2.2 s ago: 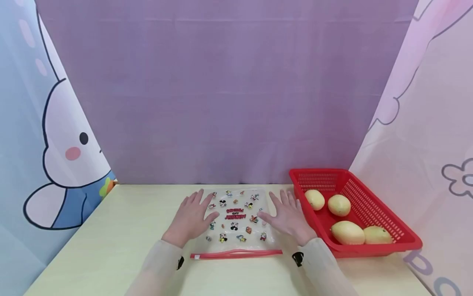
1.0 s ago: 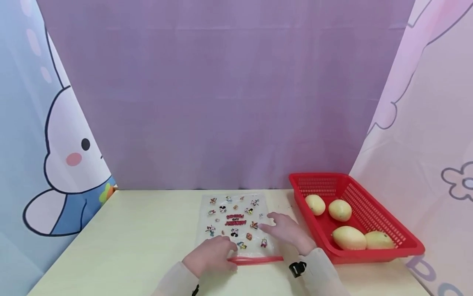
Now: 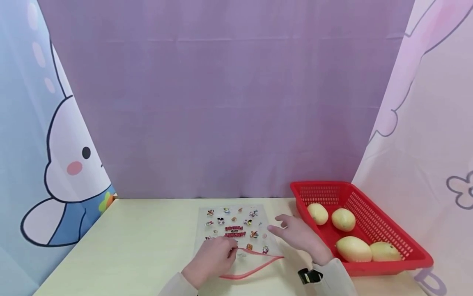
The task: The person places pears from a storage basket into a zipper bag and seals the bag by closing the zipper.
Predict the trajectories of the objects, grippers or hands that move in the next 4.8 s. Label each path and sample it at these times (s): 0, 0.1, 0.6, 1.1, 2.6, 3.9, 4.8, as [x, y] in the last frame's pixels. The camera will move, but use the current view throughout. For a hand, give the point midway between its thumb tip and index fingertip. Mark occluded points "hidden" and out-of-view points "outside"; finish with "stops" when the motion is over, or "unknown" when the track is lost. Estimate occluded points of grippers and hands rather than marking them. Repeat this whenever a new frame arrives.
clear zipper bag with red seal: [236, 238] [236, 237] [231, 232] [230, 230] [245, 232] [244, 228] [242, 231]
left hand: [234, 254] [232, 253] [228, 239] [238, 236] [235, 216] [227, 212] [226, 209]
right hand: [271, 225] [272, 224] [271, 234] [251, 240] [258, 220] [276, 208] [269, 209]

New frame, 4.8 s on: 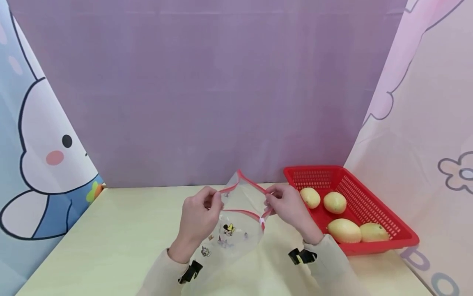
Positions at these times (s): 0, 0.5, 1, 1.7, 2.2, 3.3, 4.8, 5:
right hand: [263, 197] [259, 194] [264, 195] [281, 178] [294, 170] [299, 194] [302, 200] [305, 199]

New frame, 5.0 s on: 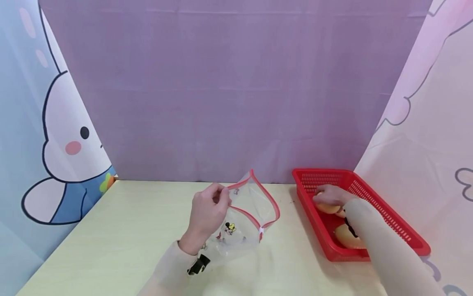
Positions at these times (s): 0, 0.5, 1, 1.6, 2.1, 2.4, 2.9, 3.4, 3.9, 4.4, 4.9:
pale yellow pear: [327, 203] [328, 194] [325, 187] [318, 178] [310, 172] [306, 172] [294, 174] [280, 182] [267, 193] [258, 198] hidden
right hand: [313, 201] [315, 191] [314, 181] [307, 172] [301, 165] [296, 164] [285, 167] [271, 176] [256, 188] [246, 193] [248, 192]

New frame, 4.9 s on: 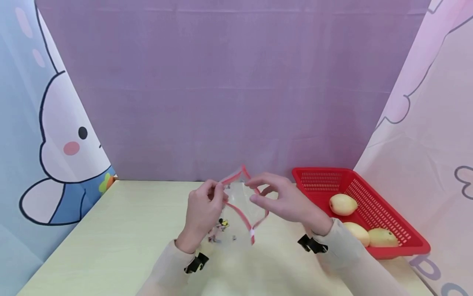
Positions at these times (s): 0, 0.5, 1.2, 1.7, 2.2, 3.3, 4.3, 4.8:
right hand: [247, 192] [257, 183] [276, 177] [290, 173] [302, 171] [319, 185] [331, 205] [329, 205]

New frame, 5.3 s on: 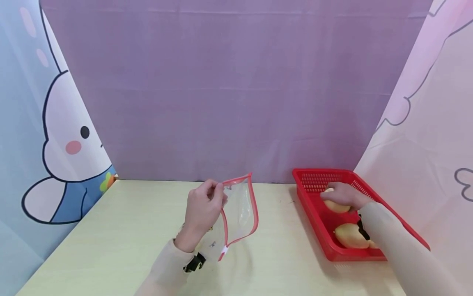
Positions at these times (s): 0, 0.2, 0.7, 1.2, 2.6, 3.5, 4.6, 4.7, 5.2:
pale yellow pear: [338, 201] [334, 199] [327, 195] [318, 194] [290, 188] [277, 191] [247, 207] [246, 208] [223, 242]
right hand: [322, 196] [318, 194] [312, 192] [304, 191] [279, 189] [265, 190] [234, 207] stops

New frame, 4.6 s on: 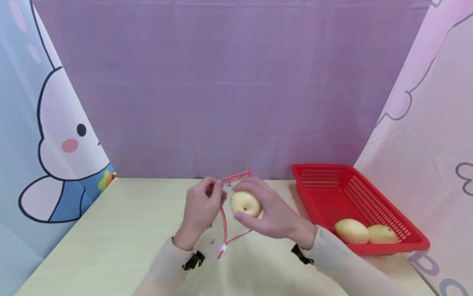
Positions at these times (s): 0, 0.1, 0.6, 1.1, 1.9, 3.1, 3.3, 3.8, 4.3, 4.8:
pale yellow pear: [246, 206] [244, 207] [221, 241] [212, 241] stops
right hand: [233, 205] [230, 207] [232, 205] [250, 196] [287, 190] [329, 203] [330, 208] [329, 221] [329, 233] [327, 227]

